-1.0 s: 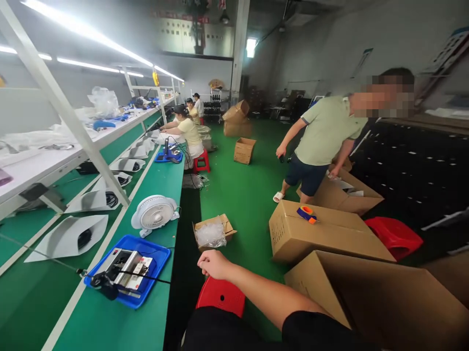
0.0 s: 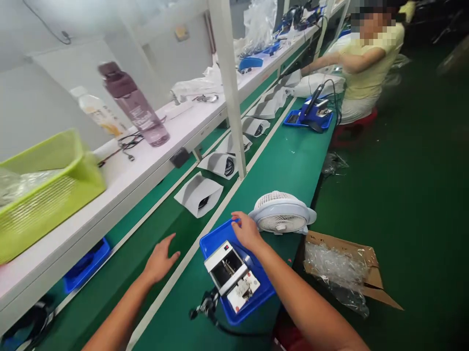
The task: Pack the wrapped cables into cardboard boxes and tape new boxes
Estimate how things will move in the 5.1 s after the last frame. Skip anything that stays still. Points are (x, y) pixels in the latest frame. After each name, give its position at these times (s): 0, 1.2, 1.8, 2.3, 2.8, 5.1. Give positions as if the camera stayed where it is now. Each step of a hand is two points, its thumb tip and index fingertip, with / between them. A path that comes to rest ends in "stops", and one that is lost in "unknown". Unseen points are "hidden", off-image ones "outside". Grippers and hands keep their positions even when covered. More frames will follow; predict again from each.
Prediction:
black cable in white foam pouch: (199, 195) (197, 203) (146, 265) hidden hidden outside
black cable in white foam pouch: (219, 165) (221, 167) (205, 177) outside hidden hidden
left hand: (178, 253)/(176, 235) (202, 222)/(200, 218) (138, 274)/(137, 281) unknown
right hand: (235, 224)/(231, 217) (224, 181)/(223, 179) (203, 180)/(206, 177) unknown

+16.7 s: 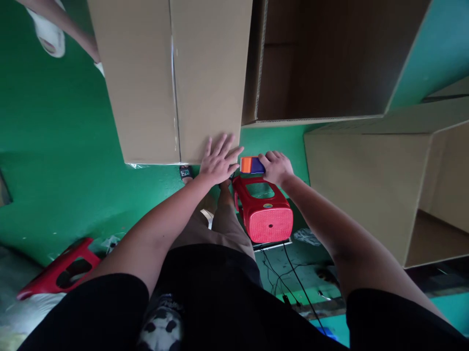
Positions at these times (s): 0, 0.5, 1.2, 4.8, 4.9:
orange and blue tape dispenser: (253, 165) (250, 164) (221, 131) (152, 113) (106, 106)
left hand: (240, 167)/(246, 147) (238, 166)/(244, 147) (159, 173)/(152, 160) outside outside
right hand: (261, 173)/(259, 157) (259, 168)/(255, 158) (222, 140)/(229, 135) (153, 124)/(162, 110) (114, 121)/(122, 91)

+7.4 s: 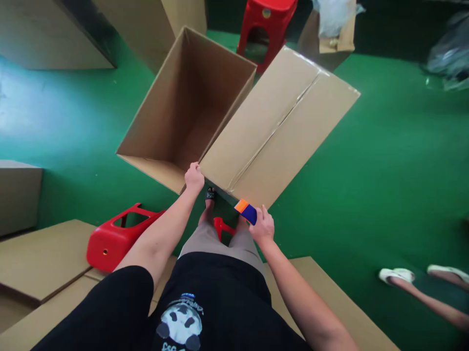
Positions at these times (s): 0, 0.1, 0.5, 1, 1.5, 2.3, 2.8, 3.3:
orange and blue tape dispenser: (246, 211) (249, 213) (255, 217) (251, 210) (277, 216) (267, 214) (268, 212) (275, 222)
left hand: (198, 169)/(200, 168) (200, 170)/(202, 169) (203, 172)/(204, 173) (199, 167)/(201, 168) (214, 179)/(214, 180) (205, 179)/(206, 179) (206, 180)/(205, 178) unknown
right hand: (253, 221)/(257, 210) (255, 223)/(259, 211) (257, 225)/(263, 215) (254, 220)/(258, 208) (281, 227)/(283, 213) (278, 224)/(276, 211) (278, 222)/(277, 209) (287, 231)/(283, 217)

